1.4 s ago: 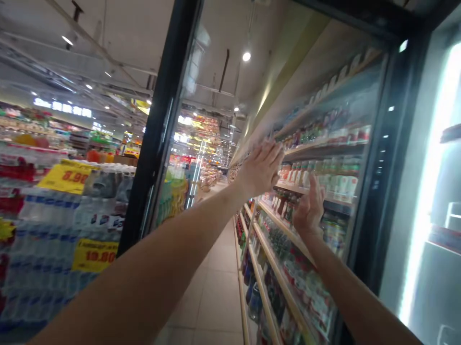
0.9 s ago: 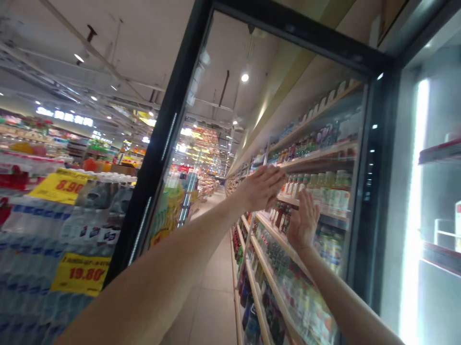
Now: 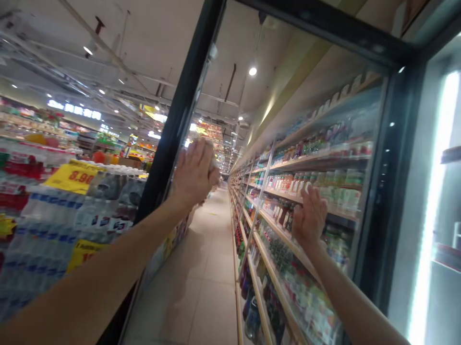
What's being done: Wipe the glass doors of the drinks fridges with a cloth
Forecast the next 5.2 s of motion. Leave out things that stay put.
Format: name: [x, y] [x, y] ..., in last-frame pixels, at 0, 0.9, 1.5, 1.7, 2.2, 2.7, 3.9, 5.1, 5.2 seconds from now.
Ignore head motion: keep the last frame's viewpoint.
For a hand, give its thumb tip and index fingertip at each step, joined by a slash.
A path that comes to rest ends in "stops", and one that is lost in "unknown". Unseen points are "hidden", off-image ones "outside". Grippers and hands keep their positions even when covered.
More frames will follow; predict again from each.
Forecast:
small off-white cloth: [203, 161] [211, 275] [237, 209] [237, 189] [265, 189] [256, 184] [321, 237] [273, 269] [321, 280]
left hand: [224, 182]/[223, 159] [207, 285]/[227, 269] [240, 225]/[250, 203] [250, 215]/[253, 190] [276, 206]/[279, 178] [232, 196]/[234, 170] [230, 240]/[233, 217] [232, 251]/[239, 231] [231, 251]/[239, 231]
right hand: [298, 206]/[302, 189] [298, 206]/[301, 189] [298, 206]/[302, 189] [298, 206]/[302, 190] [299, 211]/[302, 191] [253, 194]/[257, 176] [303, 243]/[311, 227] [268, 291]/[261, 271] [301, 289]/[309, 271]

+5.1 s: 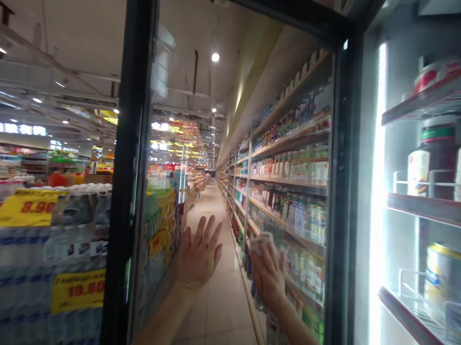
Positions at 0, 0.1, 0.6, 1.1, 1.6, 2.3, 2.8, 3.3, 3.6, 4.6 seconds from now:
small off-white cloth: [262, 247] [303, 245] [320, 245] [277, 222] [284, 210] [281, 184] [266, 153] [237, 138] [252, 119] [266, 130]
left hand: [220, 242]/[223, 222] [220, 242]/[224, 222] [221, 242]/[224, 223] [220, 242]/[223, 222] [221, 242]/[222, 222] [221, 243]/[223, 224] [207, 182]/[200, 159] [204, 181]/[199, 161] [193, 151]/[182, 128] [207, 153]/[200, 129]
right hand: [261, 267]/[251, 252] [288, 257]/[292, 240] [303, 256]/[315, 243] [269, 239]/[268, 221] [280, 225]/[277, 208] [278, 198]/[278, 180] [266, 168]/[262, 151] [239, 154]/[231, 139] [244, 135]/[243, 118] [258, 147]/[256, 129]

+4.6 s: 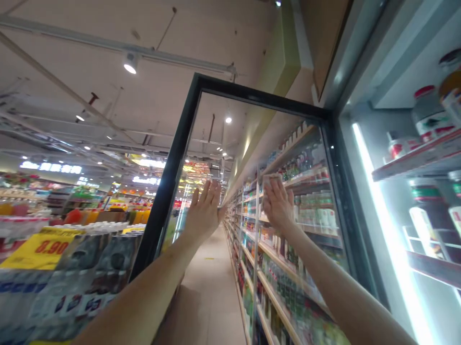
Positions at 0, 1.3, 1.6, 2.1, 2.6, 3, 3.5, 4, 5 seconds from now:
small off-white cloth: [273, 186] [311, 202] [278, 204] [327, 214] [303, 197] [274, 176] [281, 199] [279, 228] [310, 225]
left hand: [224, 207]/[221, 187] [227, 213]/[221, 193] [226, 213]/[220, 193] [236, 220]/[237, 203] [234, 221]/[235, 204] [202, 201]/[197, 184] [216, 212]/[213, 193] [219, 215]/[215, 195] [239, 239]/[240, 218]
right hand: [267, 200]/[265, 185] [297, 212]/[299, 197] [273, 220]/[270, 203] [311, 218]/[316, 204] [285, 204]/[291, 190] [259, 188]/[262, 174] [269, 212]/[270, 195] [280, 243]/[277, 223] [294, 238]/[298, 220]

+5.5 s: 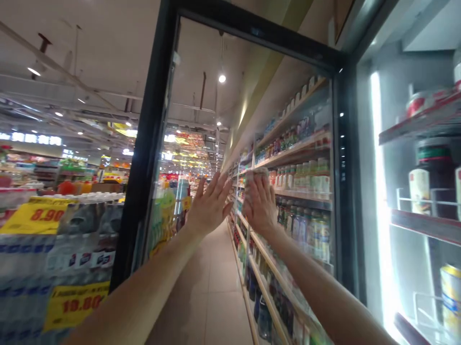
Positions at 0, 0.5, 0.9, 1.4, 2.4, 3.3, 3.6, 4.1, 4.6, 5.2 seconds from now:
small off-white cloth: [257, 182] [252, 164] [216, 152] [265, 172] [261, 165] [256, 239] [241, 226] [227, 217] [204, 191] [257, 232]
left hand: [231, 201]/[234, 180] [266, 180]/[265, 164] [229, 165]/[224, 146] [256, 176]/[266, 160] [261, 177]/[266, 158] [250, 246]/[265, 229] [240, 239]/[251, 220] [224, 232]/[238, 217] [211, 218]/[217, 198] [253, 248]/[268, 232]
right hand: [252, 197]/[257, 176] [278, 197]/[287, 177] [275, 197]/[283, 178] [280, 199]/[283, 181] [289, 202]/[298, 182] [281, 199]/[283, 183] stops

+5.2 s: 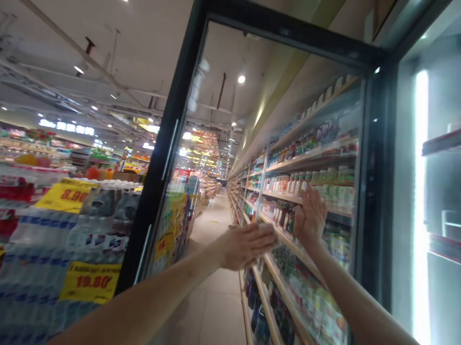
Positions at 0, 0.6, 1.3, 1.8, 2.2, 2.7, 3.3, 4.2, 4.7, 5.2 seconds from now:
small off-white cloth: [265, 237] [253, 218] [235, 201] [243, 194] [227, 169] [251, 204] [223, 159] [222, 151] [207, 152] [255, 174]
left hand: [259, 253]/[278, 238] [249, 234]/[266, 219] [231, 220]/[245, 203] [246, 216]/[255, 195] [236, 201]/[242, 179] [246, 215]/[259, 196] [236, 179]/[234, 156] [234, 168]/[233, 148] [224, 173]/[217, 151] [259, 186]/[263, 164]

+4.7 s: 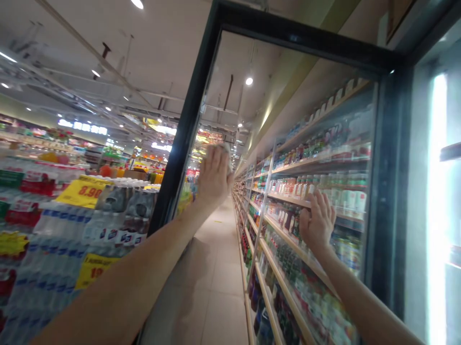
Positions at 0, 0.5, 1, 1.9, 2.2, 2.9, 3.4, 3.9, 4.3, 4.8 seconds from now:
small off-white cloth: [219, 157] [264, 178] [262, 170] [286, 202] [336, 223] [298, 242] [297, 244] [337, 272] [334, 275] [344, 277]
left hand: [235, 177]/[229, 156] [269, 191]/[272, 170] [239, 185]/[242, 163] [241, 220]/[241, 197] [242, 233]/[239, 210] [239, 234]/[238, 214] [241, 255]/[241, 234] stops
right hand: [305, 212]/[309, 194] [307, 211]/[311, 193] [254, 185]/[256, 169] [286, 221]/[285, 202] [313, 230]/[325, 216] [297, 261]/[292, 241] [290, 264]/[288, 245] [316, 283]/[325, 263] [312, 286]/[320, 265] [323, 289]/[333, 269]

